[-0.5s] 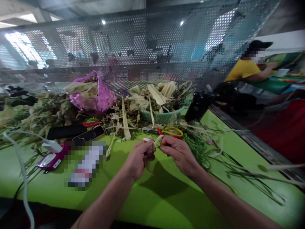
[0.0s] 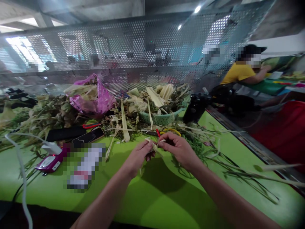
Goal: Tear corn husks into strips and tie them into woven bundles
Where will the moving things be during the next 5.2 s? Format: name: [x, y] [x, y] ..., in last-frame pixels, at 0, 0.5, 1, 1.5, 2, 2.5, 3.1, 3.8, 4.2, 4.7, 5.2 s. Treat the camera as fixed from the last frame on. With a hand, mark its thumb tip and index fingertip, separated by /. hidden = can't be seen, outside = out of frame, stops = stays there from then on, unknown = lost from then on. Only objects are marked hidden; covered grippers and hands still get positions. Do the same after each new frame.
knotted corn husk bundle: [154, 146] [159, 149] [163, 153] [160, 148] [150, 139] [152, 140] [148, 141] [153, 142] [157, 143] stops
left hand: [155, 143]/[157, 149] [159, 148]/[161, 154] [163, 155]/[168, 157] [161, 148]/[163, 153] [153, 141]/[150, 133] [153, 141]/[151, 134] [149, 139]/[149, 136] [152, 139]/[154, 136] [160, 145]/[160, 142] stops
right hand: [159, 142]/[160, 143] [160, 141]/[161, 143] [158, 146]/[159, 146] [161, 138]/[160, 136] [155, 145]/[157, 145] [153, 145]/[155, 149] [149, 150]/[153, 154] [158, 147]/[153, 142] [162, 140]/[162, 141] stops

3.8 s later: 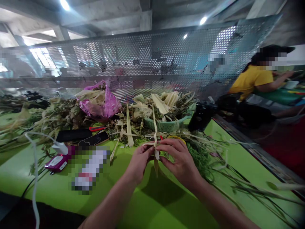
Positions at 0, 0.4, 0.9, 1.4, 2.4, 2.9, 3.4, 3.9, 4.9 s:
knotted corn husk bundle: [156, 149] [161, 150] [162, 150] [161, 152] [162, 153] [159, 151] [159, 153] [157, 157] [158, 158]
left hand: [156, 146]/[158, 143] [164, 152]/[164, 149] [163, 153]/[165, 150] [162, 154]/[164, 150] [163, 152]/[163, 151] [164, 151]/[161, 150] [165, 157]/[164, 151] [158, 151]/[159, 151] [160, 154]/[158, 154]
right hand: [162, 154]/[157, 149] [166, 147]/[166, 148] [166, 149]/[165, 148] [167, 147]/[167, 148] [167, 150]/[167, 148] [164, 151]/[165, 150] [164, 150]/[164, 149] [162, 152]/[161, 151] [163, 150]/[164, 151]

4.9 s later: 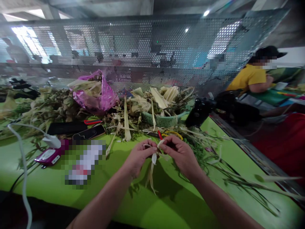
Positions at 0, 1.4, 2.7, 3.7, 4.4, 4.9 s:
knotted corn husk bundle: [156, 153] [156, 148] [165, 147] [163, 147] [164, 148] [159, 148]
left hand: [159, 149]/[157, 148] [162, 148]/[153, 142] [165, 153]/[161, 152] [165, 153]/[161, 150] [151, 146]/[154, 142] [161, 149]/[161, 147]
right hand: [162, 144]/[163, 145] [162, 144]/[162, 145] [169, 140]/[170, 142] [167, 140]/[168, 141] [170, 138]/[170, 138] [162, 144]/[162, 143]

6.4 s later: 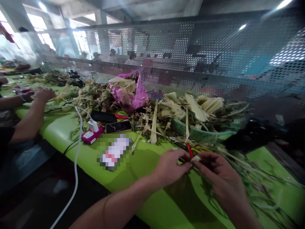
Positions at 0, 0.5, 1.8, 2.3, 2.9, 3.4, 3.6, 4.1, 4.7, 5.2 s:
knotted corn husk bundle: [194, 162] [192, 164] [181, 176] stops
wide corn husk strip: [154, 124] [154, 124] [154, 124] [157, 119] [157, 121] [166, 116] [163, 118] [160, 123] stops
narrow corn husk strip: [187, 125] [187, 125] [187, 125] [187, 125] [187, 125] [187, 125] [187, 122] [182, 126] [173, 130] [169, 129]
left hand: [192, 163]/[192, 163] [190, 164]/[190, 164] [152, 131]/[153, 131] [162, 127]/[159, 135] [153, 126]/[152, 128] [165, 124]/[162, 128] [163, 125]/[160, 128] [176, 131]/[174, 131] [186, 141]/[183, 138] [195, 146]/[184, 144]
right hand: [196, 162]/[199, 155] [196, 162]/[198, 161] [199, 162]/[196, 156] [199, 160]/[196, 156] [197, 161]/[194, 157] [189, 145]/[188, 143] [189, 132]/[194, 136] [185, 144]/[189, 149] [186, 147]/[186, 149] [187, 148]/[187, 150]

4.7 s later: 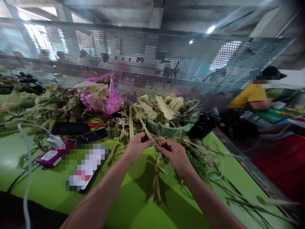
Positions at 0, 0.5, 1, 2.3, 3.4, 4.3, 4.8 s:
narrow corn husk strip: [147, 131] [143, 131] [148, 129] [144, 128] [156, 147] [146, 132] [143, 130]
red and yellow scissors: [168, 147] [168, 147] [168, 147] [168, 147] [168, 147] [172, 145] [185, 153]
left hand: [156, 140]/[155, 137] [163, 144]/[155, 144] [156, 139]/[152, 138] [153, 135]/[152, 138] [146, 133]/[144, 127] [148, 134]/[146, 137] [145, 131]/[144, 136]
right hand: [157, 146]/[158, 148] [158, 147]/[158, 149] [157, 144]/[159, 146] [158, 144]/[159, 146] [173, 141]/[168, 141] [178, 151]/[171, 138] [186, 158]/[179, 148]

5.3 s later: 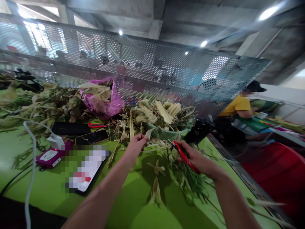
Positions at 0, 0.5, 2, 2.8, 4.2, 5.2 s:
narrow corn husk strip: [148, 134] [152, 139] [160, 147] [151, 133] [157, 136] [157, 139]
red and yellow scissors: [181, 153] [173, 154] [176, 155] stops
left hand: [150, 137]/[148, 142] [154, 140]/[151, 144] [159, 153]/[163, 147] [169, 146]/[162, 146] [164, 145]/[158, 148] [164, 152]/[160, 148]
right hand: [177, 158]/[172, 141] [167, 159]/[162, 145] [165, 152]/[167, 156] [162, 149]/[161, 152] [162, 150]/[163, 153] [165, 152]/[161, 148]

